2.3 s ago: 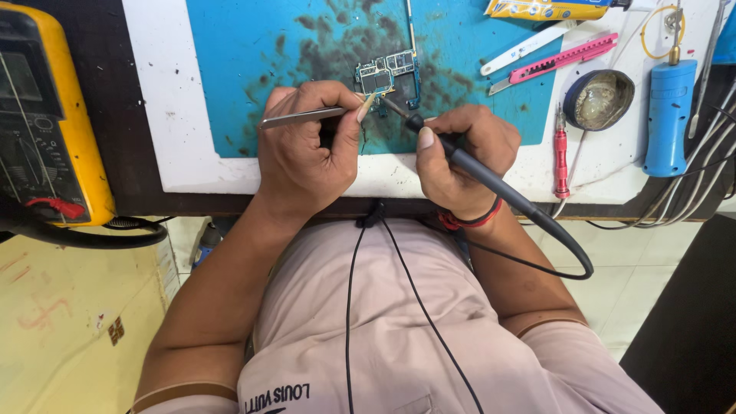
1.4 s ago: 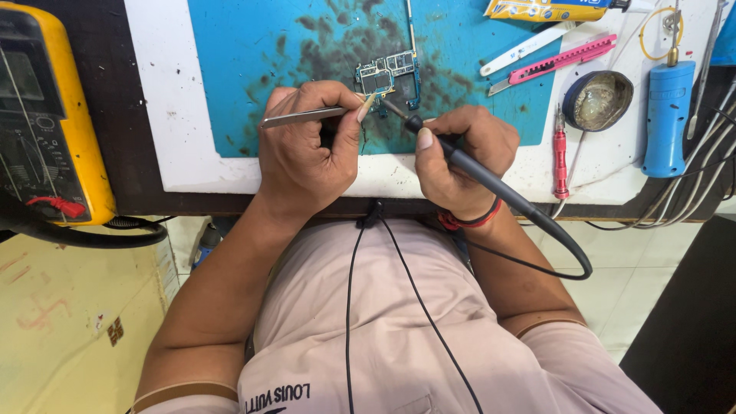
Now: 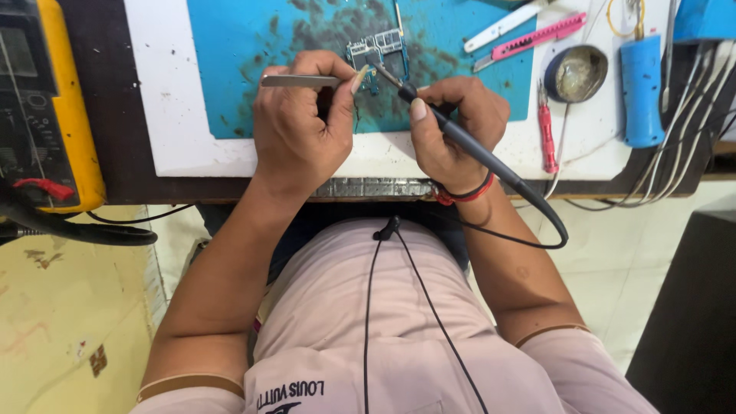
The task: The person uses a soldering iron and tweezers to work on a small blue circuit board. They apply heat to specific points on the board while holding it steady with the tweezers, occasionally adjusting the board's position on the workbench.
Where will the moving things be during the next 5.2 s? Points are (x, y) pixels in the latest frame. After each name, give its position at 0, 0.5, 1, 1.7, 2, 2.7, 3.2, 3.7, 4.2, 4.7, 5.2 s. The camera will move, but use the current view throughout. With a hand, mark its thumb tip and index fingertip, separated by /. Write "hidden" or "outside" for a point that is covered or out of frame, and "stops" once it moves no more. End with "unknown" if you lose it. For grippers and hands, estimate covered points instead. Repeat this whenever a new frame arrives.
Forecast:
black soldering iron: (467, 141) (417, 121) (420, 123) (421, 111) (414, 111) (476, 130) (453, 159) stops
metal tweezers: (313, 80) (312, 112) (329, 124) (322, 111) (306, 107) (294, 110) (294, 107) (295, 108) (296, 111) (297, 110) (305, 107)
small blue circuit board: (379, 48) (369, 74) (375, 78) (378, 71) (366, 62) stops
left hand: (356, 81)/(346, 82) (344, 110)/(339, 106) (354, 119)/(346, 109) (355, 104)/(344, 101) (343, 101)/(335, 95) (338, 100)/(326, 97) (338, 99)/(326, 96) (336, 98)/(324, 95) (340, 100)/(329, 98) stops
right hand: (419, 98)/(429, 96) (379, 111)/(404, 53) (394, 110)/(409, 57) (397, 99)/(410, 46) (386, 104)/(396, 48) (434, 97)/(440, 93) (400, 129)/(415, 122) (394, 130)/(410, 124) stops

